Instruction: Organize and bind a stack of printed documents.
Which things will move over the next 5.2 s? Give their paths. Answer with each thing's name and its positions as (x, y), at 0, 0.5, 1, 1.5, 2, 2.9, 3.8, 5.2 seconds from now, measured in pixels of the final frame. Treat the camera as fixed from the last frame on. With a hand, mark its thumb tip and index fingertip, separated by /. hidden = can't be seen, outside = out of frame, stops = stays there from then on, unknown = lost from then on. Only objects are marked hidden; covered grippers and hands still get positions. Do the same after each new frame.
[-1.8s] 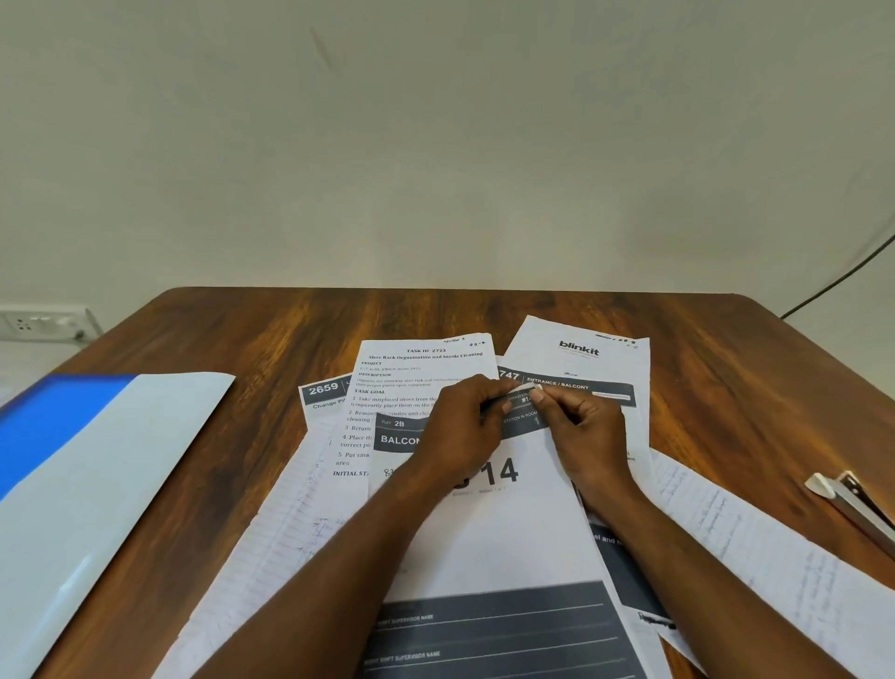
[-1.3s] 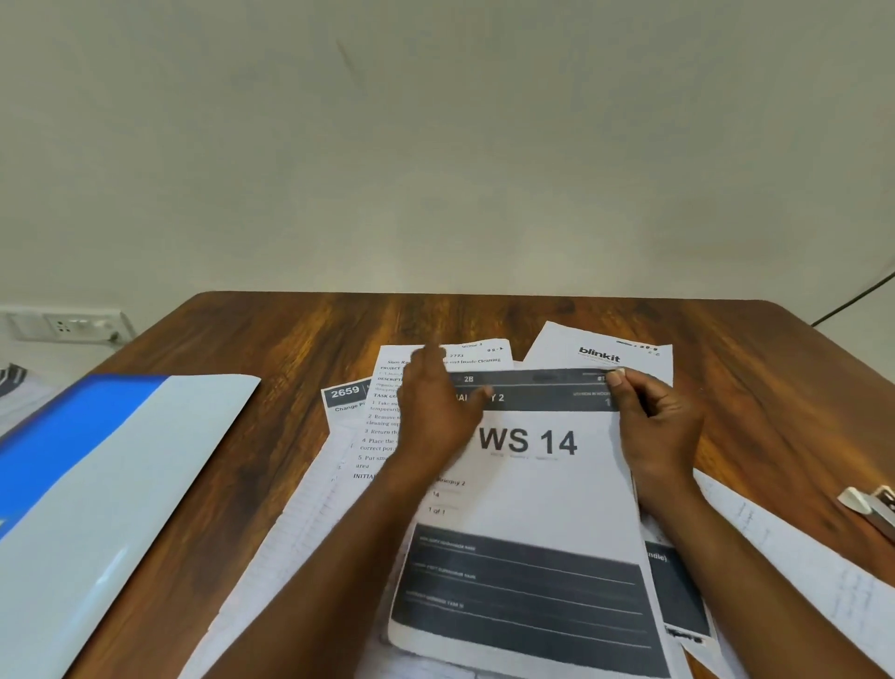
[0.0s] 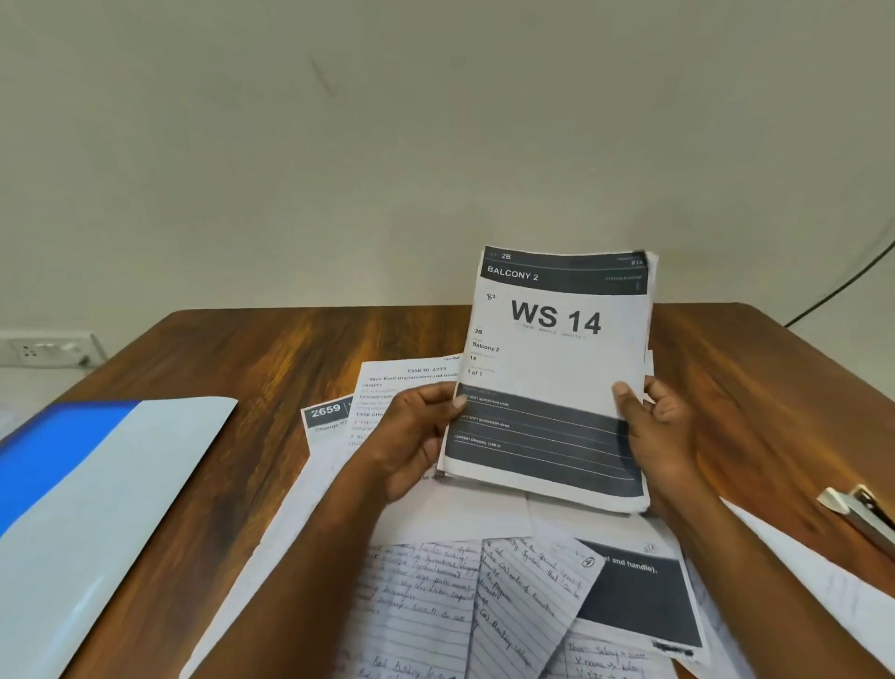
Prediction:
WS 14 printed paper stack: (555, 375) (564, 370) (517, 397) (496, 389) (487, 381) (469, 330) (486, 333) (557, 393)
left hand: (468, 404)/(479, 391) (467, 448)/(478, 428) (466, 412)/(464, 394) (451, 423)/(455, 409) (442, 412)/(441, 393) (427, 374)/(397, 342) (435, 381)/(404, 342) (503, 410)/(483, 368)
right hand: (622, 383)/(619, 374) (628, 382)/(627, 375) (585, 393)/(581, 386) (576, 396)/(558, 376) (579, 400)/(569, 390) (568, 414)/(566, 416) (582, 408)/(581, 407) (617, 404)/(618, 384)

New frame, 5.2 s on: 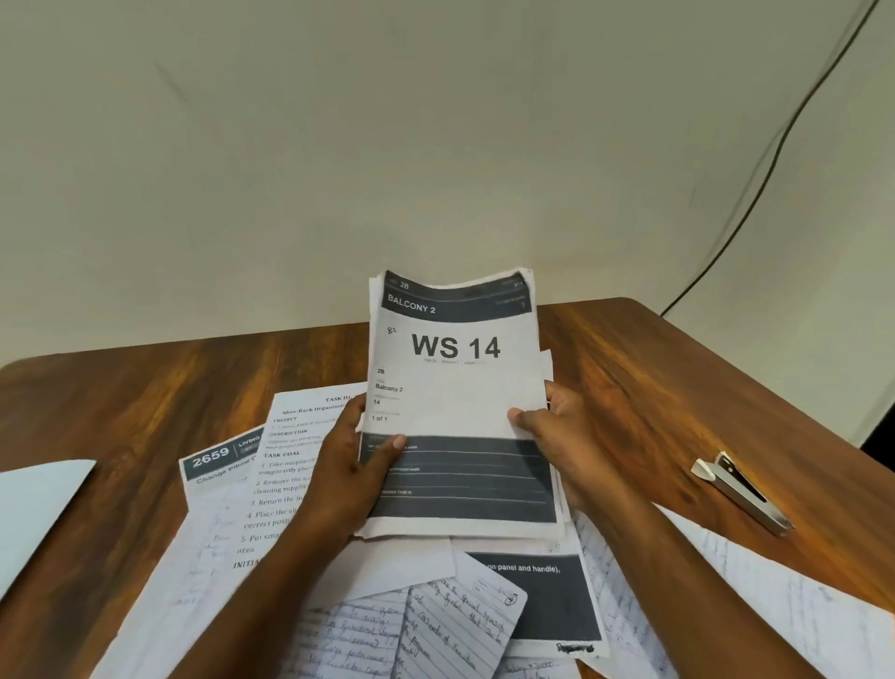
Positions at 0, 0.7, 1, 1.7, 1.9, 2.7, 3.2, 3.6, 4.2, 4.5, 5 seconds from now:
WS 14 printed paper stack: (456, 406) (465, 490) (465, 493) (458, 527) (459, 527) (455, 448) (505, 404) (512, 403) (522, 393) (525, 390) (524, 381)
left hand: (401, 431)/(378, 390) (342, 400)/(331, 385) (341, 407)/(338, 396) (361, 412)/(358, 400) (360, 410)/(357, 398) (354, 399)/(354, 389) (390, 496)/(399, 481) (380, 492)/(401, 448) (414, 455)/(396, 398) (422, 438)/(388, 382) (400, 413)/(373, 372)
right hand: (513, 409)/(513, 389) (498, 443)/(492, 415) (497, 445)/(491, 417) (524, 383)/(532, 374) (528, 383)/(534, 376) (510, 389)/(506, 382) (568, 368)/(573, 357) (576, 374)/(580, 364) (578, 376)/(579, 369) stops

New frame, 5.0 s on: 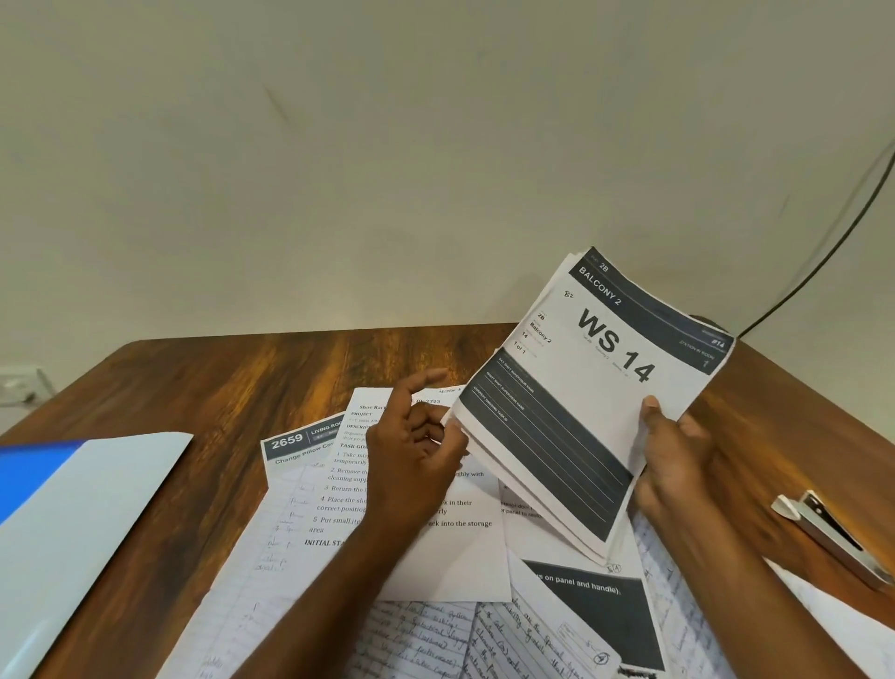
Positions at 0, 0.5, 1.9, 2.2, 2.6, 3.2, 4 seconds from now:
WS 14 printed paper stack: (590, 395) (593, 398) (584, 406) (575, 406) (551, 388) (550, 307) (514, 327)
left hand: (466, 415)/(443, 374) (442, 421)/(466, 419) (454, 435)/(432, 422) (439, 429)/(432, 408) (449, 430)/(457, 426) (417, 382)/(433, 397) (445, 395)/(432, 376)
right hand: (646, 399)/(649, 390) (648, 401)/(649, 393) (643, 399)/(644, 390) (635, 398)/(639, 390) (621, 379)/(618, 368) (578, 396)/(593, 373) (558, 393)/(574, 366)

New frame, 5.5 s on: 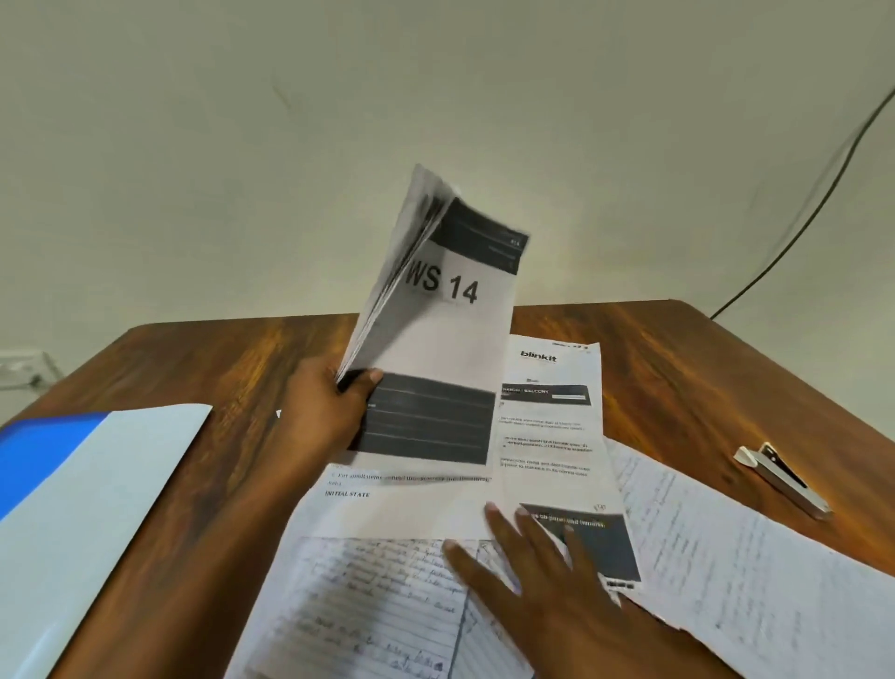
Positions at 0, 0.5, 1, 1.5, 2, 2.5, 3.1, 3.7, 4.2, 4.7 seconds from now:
WS 14 printed paper stack: (434, 336) (373, 357) (417, 379) (500, 400) (454, 411) (434, 442) (442, 459) (449, 460) stops
metal stapler: (782, 477) (782, 477) (782, 477) (782, 477) (782, 477) (782, 477) (782, 477) (782, 477) (763, 461) (668, 459)
pile of loose printed and handwritten sheets: (468, 504) (446, 500) (441, 376) stops
left hand: (375, 364)/(372, 376) (332, 397)/(324, 398) (356, 380)/(342, 355) (358, 386)/(338, 360) (373, 471)/(339, 436) (353, 507)/(346, 477) (420, 503)/(331, 399) (552, 488)/(549, 490) stops
right hand: outside/(446, 562) (412, 590)/(431, 476) (537, 422)/(595, 355) (602, 387)/(596, 365) (543, 435)/(545, 414) (563, 486)/(566, 484) (576, 494)/(572, 477) (591, 472)/(593, 472) (731, 463)/(785, 473) (648, 440)/(652, 452)

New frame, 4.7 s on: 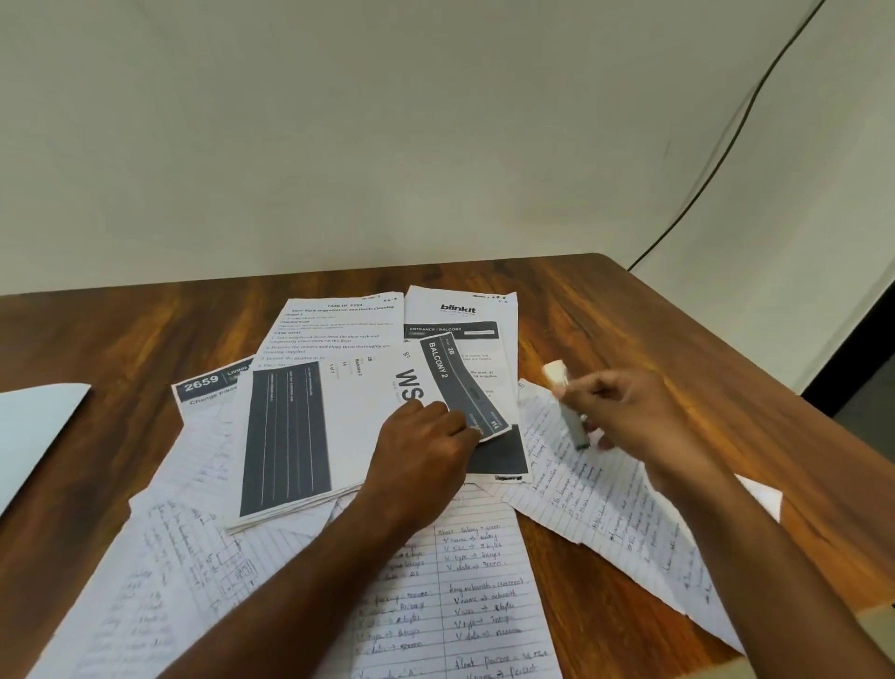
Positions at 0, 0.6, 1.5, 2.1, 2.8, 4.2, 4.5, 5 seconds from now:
metal stapler: (569, 406) (516, 453) (519, 437) (510, 457) (508, 442) (514, 445) stops
left hand: (472, 446)/(469, 441) (468, 440)/(464, 448) (464, 438)/(462, 447) (461, 436)/(457, 448) (457, 432)/(456, 453) (465, 432)/(459, 451) stops
right hand: (554, 390)/(559, 401) (499, 436)/(509, 455) (502, 419)/(504, 443) (489, 432)/(491, 450) (486, 400)/(479, 435) (483, 401)/(479, 443) (480, 405)/(478, 444) (483, 419)/(484, 437)

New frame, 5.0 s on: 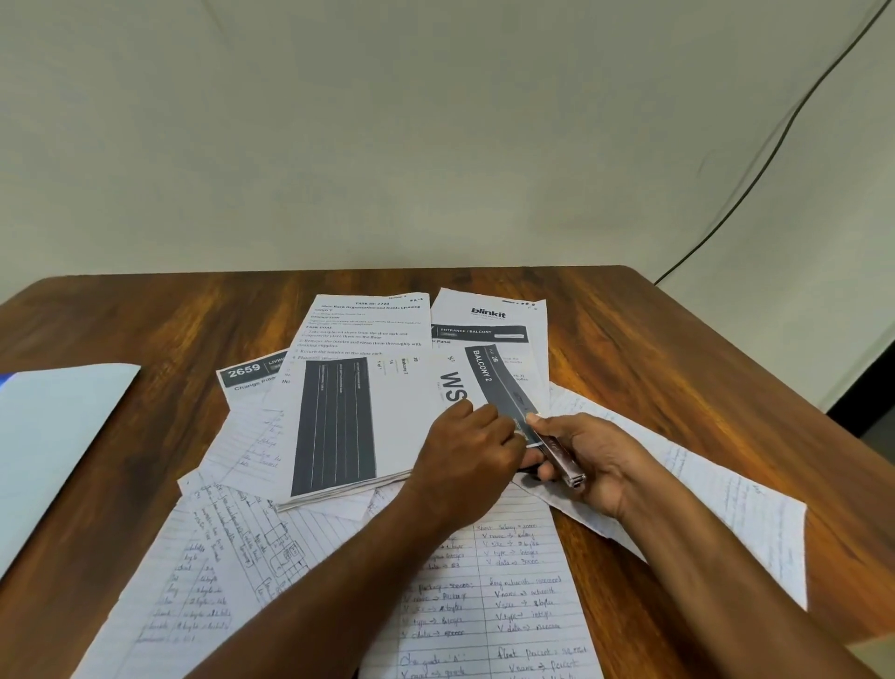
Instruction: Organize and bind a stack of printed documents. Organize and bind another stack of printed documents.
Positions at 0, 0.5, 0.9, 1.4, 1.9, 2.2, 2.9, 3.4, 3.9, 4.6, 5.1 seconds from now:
WS 14 printed paper stack: (406, 421) (401, 421) (400, 421) (396, 423) (495, 406) (508, 434) (580, 421) (600, 370) (658, 373) (671, 368) (671, 368)
metal stapler: (558, 454) (602, 461) (612, 468) (614, 479) (616, 490) stops
left hand: (506, 433)/(498, 455) (509, 446)/(505, 443) (511, 442)/(502, 441) (503, 412)/(498, 403) (488, 370)/(446, 320) (477, 383)/(421, 308) (511, 403)/(493, 365) (552, 347)/(540, 331) (632, 374)/(605, 327) (557, 405)/(519, 352) (392, 410)/(341, 360)
right hand: (523, 422)/(524, 439) (558, 413)/(581, 437) (565, 456)/(617, 455) (519, 398)/(560, 388) (571, 358)/(568, 365) (612, 350)/(601, 361) (686, 272)/(669, 271) (692, 416)/(688, 409) (743, 392)/(752, 391) (627, 382)/(644, 365) (423, 435)/(447, 384)

